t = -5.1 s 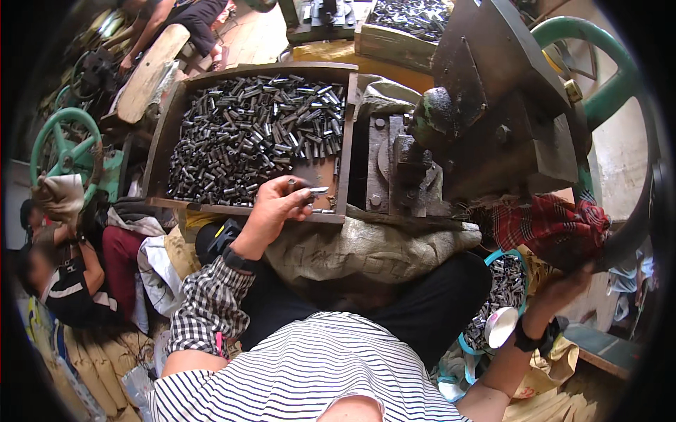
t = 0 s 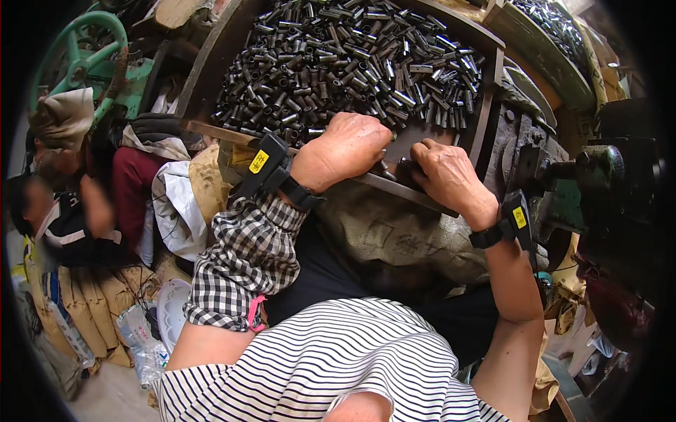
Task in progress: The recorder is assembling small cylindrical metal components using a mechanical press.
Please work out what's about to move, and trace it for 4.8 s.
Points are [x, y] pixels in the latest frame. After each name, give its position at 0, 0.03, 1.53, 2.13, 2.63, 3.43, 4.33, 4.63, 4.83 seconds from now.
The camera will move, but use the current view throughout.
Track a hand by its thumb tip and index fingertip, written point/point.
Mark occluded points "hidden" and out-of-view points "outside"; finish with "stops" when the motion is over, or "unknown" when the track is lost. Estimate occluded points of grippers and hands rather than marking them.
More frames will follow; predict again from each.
small metal sleeve: [406, 161] [408, 159] [446, 176] [422, 187] hidden hidden hidden hidden hidden
hollow dark metal sleeve: hidden hidden hidden [401, 141] [405, 136] [410, 128] [374, 77] [392, 89] [409, 103]
shiny cylindrical metal assembly: hidden hidden hidden hidden hidden hidden [399, 90] [411, 103] [426, 118]
left hand: [381, 152]/[374, 144] [383, 150]/[376, 143] [448, 179]/[447, 170] [399, 151]/[406, 142] [400, 163]/[396, 150] [418, 138]/[417, 128] [392, 85]/[393, 80] [405, 98]/[413, 96] [419, 112]/[428, 111]
right hand: [420, 172]/[424, 160] [421, 171]/[425, 159] [465, 171]/[462, 167] [437, 182]/[438, 180] [431, 181]/[431, 179] [434, 183]/[431, 179] [451, 108]/[457, 106] [428, 97]/[440, 96] [452, 111]/[458, 113]

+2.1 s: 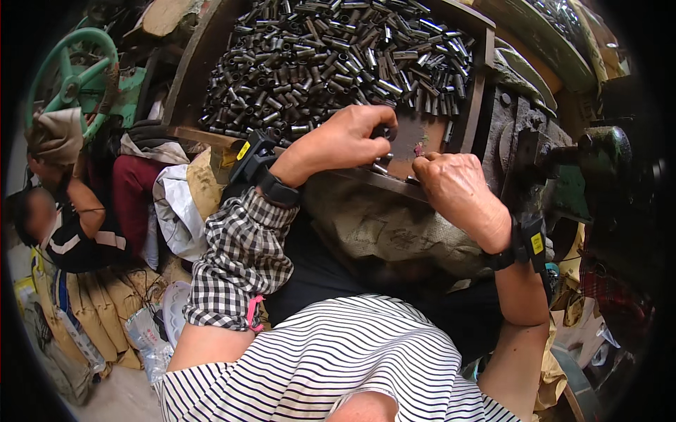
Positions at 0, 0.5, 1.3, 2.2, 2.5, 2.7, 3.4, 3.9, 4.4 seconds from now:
hollow dark metal sleeve: [387, 132] [390, 126] [396, 117] [352, 66] [372, 78] [391, 91] [429, 123] [424, 121] [421, 129]
shiny cylindrical metal assembly: hidden hidden hidden [379, 77] [394, 91] [410, 105] [448, 143] [451, 143] [447, 151]
left hand: [385, 142]/[393, 133] [389, 155]/[384, 142] [404, 127]/[403, 117] [371, 73]/[372, 68] [386, 85]/[395, 83] [403, 99]/[412, 98] [441, 133]/[447, 135] [439, 130]/[441, 131] [441, 143]/[441, 141]
right hand: [428, 174]/[430, 172] [423, 174]/[424, 171] [427, 176]/[424, 172] [439, 94]/[445, 91] [415, 85]/[429, 83] [440, 97]/[449, 99] [472, 140]/[469, 139] [474, 144]/[468, 145] [468, 148]/[462, 150]

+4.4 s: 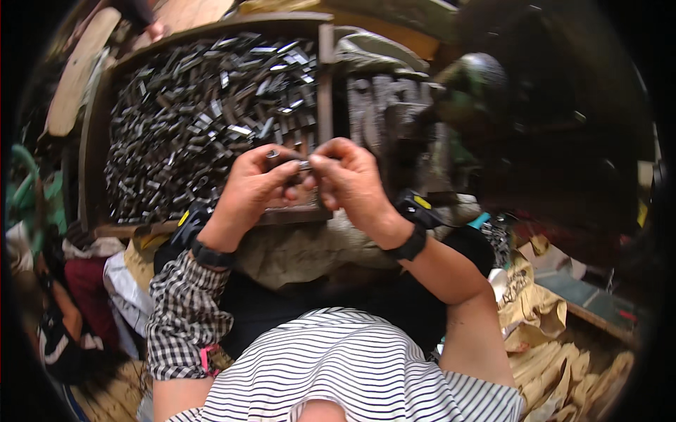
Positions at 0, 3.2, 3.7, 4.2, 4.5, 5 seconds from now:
green press handwheel with red plaid cloth: hidden hidden [587, 224] [616, 240] [553, 212] [553, 212]
shiny cylindrical metal assembly: [303, 166] [387, 125] [383, 123] hidden hidden hidden
left hand: [293, 162]/[298, 158] [380, 123]/[383, 118] [380, 122]/[376, 120] [251, 188]/[249, 169] [255, 199]/[254, 184] [260, 186]/[255, 175]

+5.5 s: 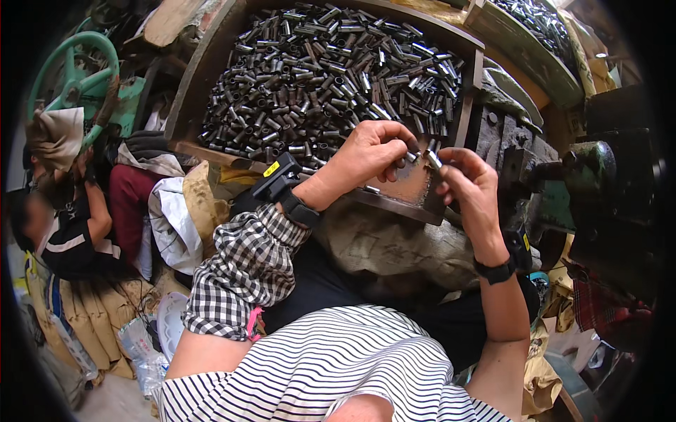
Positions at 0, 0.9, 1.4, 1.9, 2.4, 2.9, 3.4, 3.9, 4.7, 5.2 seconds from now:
small metal sleeve: [433, 159] [435, 168] [439, 169] [441, 172] [443, 177] [443, 185] [442, 186] [439, 183] hidden hidden
slim metal insert: [410, 157] [424, 160] [429, 164] [434, 167] [437, 174] [436, 182] [437, 184] [435, 180] hidden hidden
left hand: [404, 147]/[414, 149] [418, 150]/[425, 152] [422, 155]/[428, 154] [428, 164]/[430, 161] [430, 176]/[430, 170] [432, 189]/[424, 177] [431, 190]/[426, 175] [433, 176]/[429, 169] [430, 154]/[432, 182] [404, 145]/[399, 132]
right hand: [443, 168]/[438, 159] [450, 170]/[443, 168] [457, 164]/[448, 168] [459, 166]/[453, 171] [462, 174]/[459, 177] [461, 179]/[459, 182] [461, 178]/[460, 184] [454, 178]/[441, 196] [418, 184]/[421, 190] [429, 132]/[428, 127]

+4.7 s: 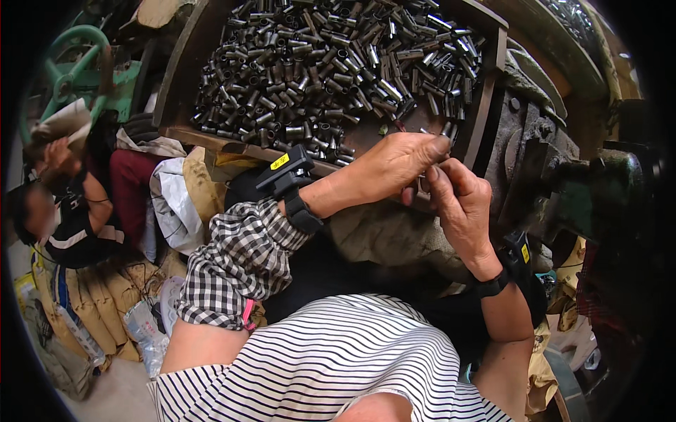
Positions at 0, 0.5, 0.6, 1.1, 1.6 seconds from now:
small metal sleeve: hidden hidden hidden [464, 145] [449, 155]
left hand: [445, 140]/[445, 171] [415, 128]/[410, 112] [406, 131]/[410, 113] [418, 142]/[420, 139] [425, 125]/[431, 126]
right hand: [430, 173]/[433, 179] [444, 114]/[443, 108] [441, 113]/[441, 106] [466, 159]/[475, 152] [462, 159]/[455, 158]

